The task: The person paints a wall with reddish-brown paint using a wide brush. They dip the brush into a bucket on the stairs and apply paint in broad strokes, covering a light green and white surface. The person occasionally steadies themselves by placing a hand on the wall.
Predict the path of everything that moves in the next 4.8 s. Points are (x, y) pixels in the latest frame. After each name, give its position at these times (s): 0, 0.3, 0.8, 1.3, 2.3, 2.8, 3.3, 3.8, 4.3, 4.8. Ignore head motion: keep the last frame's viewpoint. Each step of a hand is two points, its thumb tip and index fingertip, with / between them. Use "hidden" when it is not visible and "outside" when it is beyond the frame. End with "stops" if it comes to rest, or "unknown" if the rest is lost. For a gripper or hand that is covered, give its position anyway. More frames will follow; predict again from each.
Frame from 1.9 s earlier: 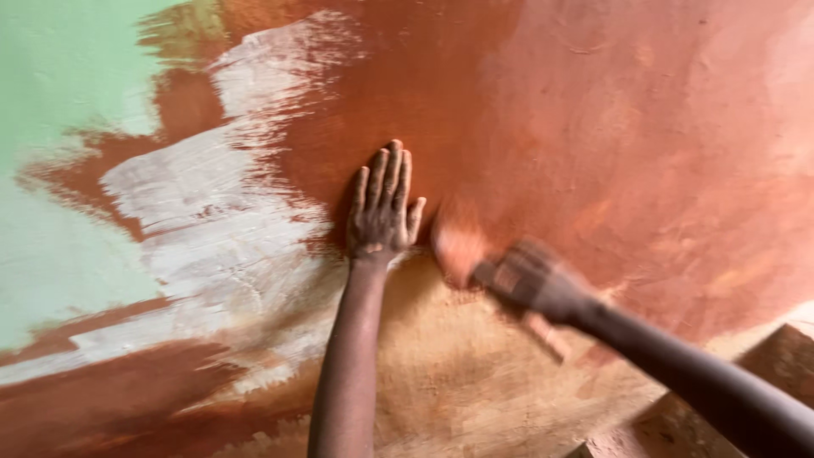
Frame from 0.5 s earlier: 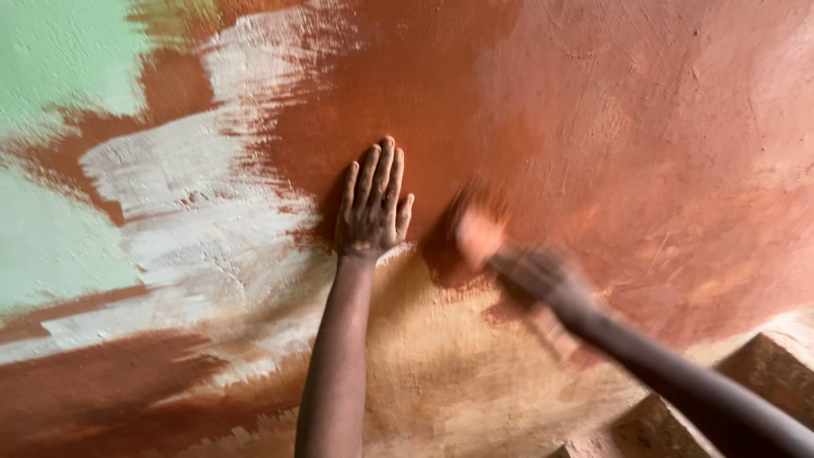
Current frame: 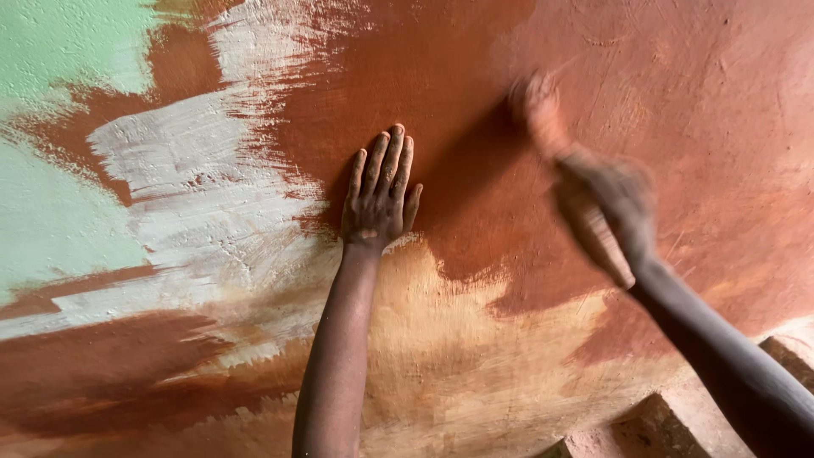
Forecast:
wide paintbrush with wooden handle: (562, 159) (485, 329) (483, 256) (494, 189) (450, 185) (437, 220) (430, 223) (401, 175) (448, 94) (426, 42)
left hand: (417, 185)/(405, 141) (417, 185)/(404, 140) (417, 182)/(404, 139) (408, 180)/(400, 139) (357, 172)/(328, 129) (352, 176)/(331, 133) (350, 181)/(335, 138) (348, 179)/(330, 136) (359, 258)/(326, 177) (307, 250)/(320, 185)
right hand: (539, 222)/(546, 193) (499, 316)/(486, 291) (508, 253)/(477, 246) (508, 198)/(490, 179) (470, 211)/(448, 200) (508, 157)/(479, 137) (475, 223)/(426, 210) (429, 179)/(364, 193) (448, 138)/(419, 110) (403, 74)/(405, 47)

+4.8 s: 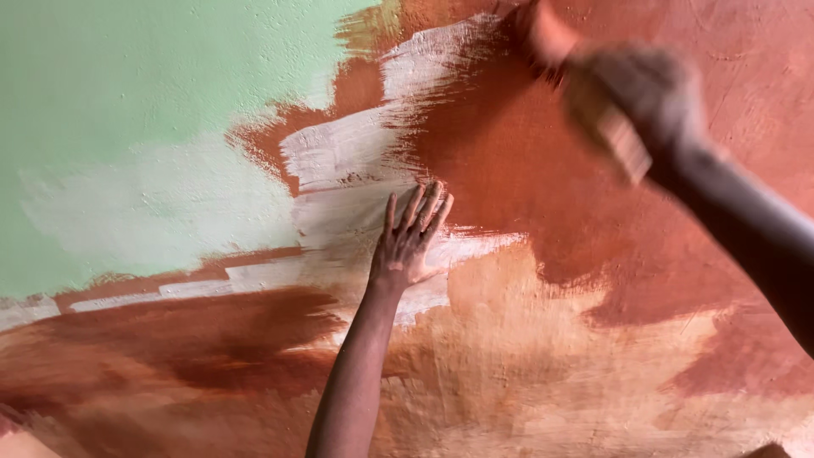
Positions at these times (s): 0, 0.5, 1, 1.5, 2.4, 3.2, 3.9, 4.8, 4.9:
wide paintbrush with wooden handle: (575, 70) (585, 96) (603, 97) (593, 110) (536, 317) (658, 128) outside (699, 49) outside
left hand: (415, 248)/(442, 190) (447, 255)/(427, 178) (457, 272)/(430, 187) (449, 262)/(428, 184) (473, 242)/(461, 186) (533, 135)/(541, 86) (541, 44)/outside (511, 64)/outside (510, 69)/outside
right hand: (551, 96)/(554, 74) (579, 99)/(565, 93) (549, 144)/(512, 107) (565, 162)/(545, 135) (551, 307)/(534, 286) (664, 143)/(644, 125) outside (722, 44)/(666, 35) outside

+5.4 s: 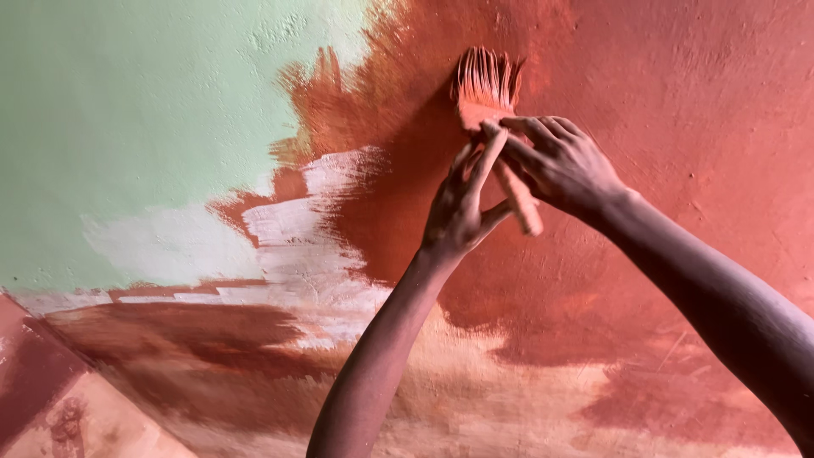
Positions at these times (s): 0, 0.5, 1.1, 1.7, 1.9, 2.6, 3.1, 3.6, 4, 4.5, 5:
wide paintbrush with wooden handle: (495, 137) (485, 159) (396, 327) (463, 73) (414, 222) (486, 96) (349, 253) (462, 245) (391, 176) (406, 118) (451, 298)
left hand: (527, 214)/(493, 139) (505, 188)/(491, 166) (410, 330)/(402, 324) (474, 93)/(451, 66) (428, 239)/(416, 228) (499, 112)/(487, 97) (364, 269)/(361, 257) (457, 262)/(463, 254) (408, 205)/(403, 194) (392, 146)/(407, 139) (436, 320)/(438, 298)
right hand: (516, 175)/(502, 133) (512, 198)/(524, 116) (507, 201)/(513, 121) (513, 193)/(514, 118) (510, 194)/(514, 118) (514, 193)/(515, 121) (514, 184)/(518, 125) (510, 191)/(516, 122) (515, 184)/(522, 125) (520, 167)/(523, 129) (512, 184)/(520, 125)

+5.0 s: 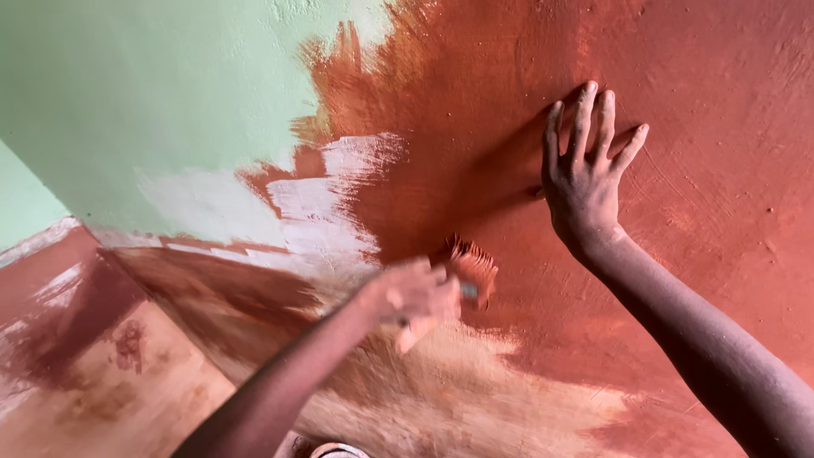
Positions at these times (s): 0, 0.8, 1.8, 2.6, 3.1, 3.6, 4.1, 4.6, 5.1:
wide paintbrush with wooden handle: (455, 293) (458, 162) (494, 111) (510, 240) (539, 104) (547, 35) (536, 188) (506, 245) (526, 79)
left hand: (435, 313)/(442, 290) (440, 163)/(455, 152) (491, 142)/(494, 134) (487, 239)/(531, 253) (534, 132)/(539, 123) (535, 63)/(544, 59) (512, 171)/(527, 172) (514, 246)/(535, 247) (514, 113)/(531, 111)
right hand: (547, 179)/(565, 113) (562, 182)/(573, 109) (561, 179)/(576, 105) (596, 188)/(635, 84) (585, 188)/(626, 87) (591, 186)/(622, 90) (602, 185)/(624, 97) (598, 179)/(625, 94) (629, 164)/(628, 90)

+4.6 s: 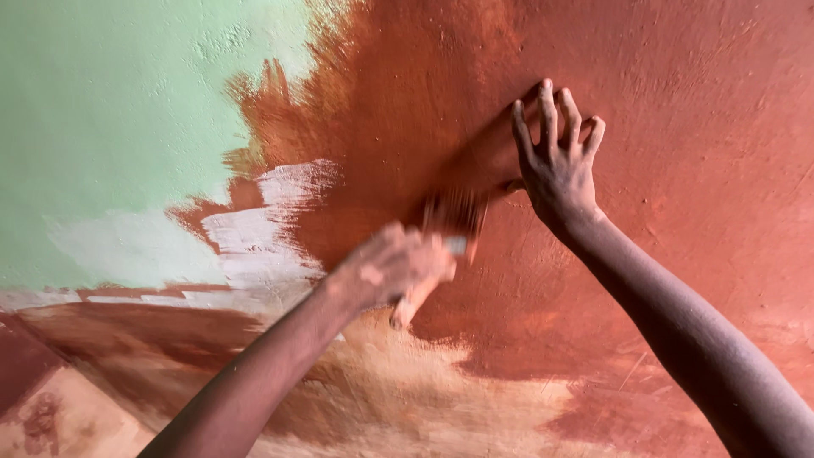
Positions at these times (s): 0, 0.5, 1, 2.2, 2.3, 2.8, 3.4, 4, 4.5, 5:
wide paintbrush with wooden handle: (445, 252) (431, 102) (400, 87) (401, 221) (374, 177) (415, 283) (453, 303) (523, 362) (575, 423) outside
left hand: (453, 252)/(470, 250) (427, 133)/(440, 130) (379, 124)/(401, 122) (395, 254)/(400, 238) (351, 214)/(377, 198) (411, 306)/(423, 297) (447, 336)/(458, 315) (522, 402)/(514, 363) (538, 433)/(537, 409) (501, 457)/(495, 442)
right hand: (517, 180)/(521, 105) (539, 164)/(523, 102) (540, 166)/(521, 105) (516, 177)/(517, 110) (538, 168)/(521, 116) (549, 171)/(522, 125) (432, 401)/(470, 327) (511, 449)/(537, 397) outside/(588, 443) outside

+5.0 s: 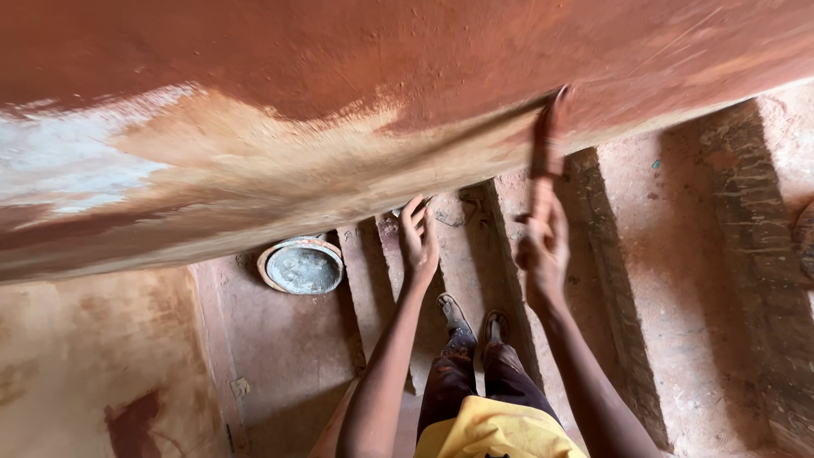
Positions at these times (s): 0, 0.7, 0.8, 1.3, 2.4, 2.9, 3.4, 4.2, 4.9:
wide paintbrush with wooden handle: (544, 176) (476, 216) (483, 223) (517, 251) (545, 159) (513, 173) (454, 196) (547, 159) (561, 161)
left hand: (427, 212)/(417, 196) (458, 206)/(447, 192) (462, 215)/(444, 198) (464, 238)/(440, 219) (401, 70)/(501, 18) (399, 76)/(486, 30) (408, 77)/(480, 30) (405, 77)/(478, 33) (397, 92)/(476, 42)
right hand: (531, 227)/(551, 197) (486, 259)/(490, 237) (490, 269)/(497, 245) (515, 298)/(528, 271) (516, 218)/(539, 194) (507, 233)/(523, 202) (483, 245)/(484, 208) (543, 221)/(554, 186) (547, 215)/(561, 185)

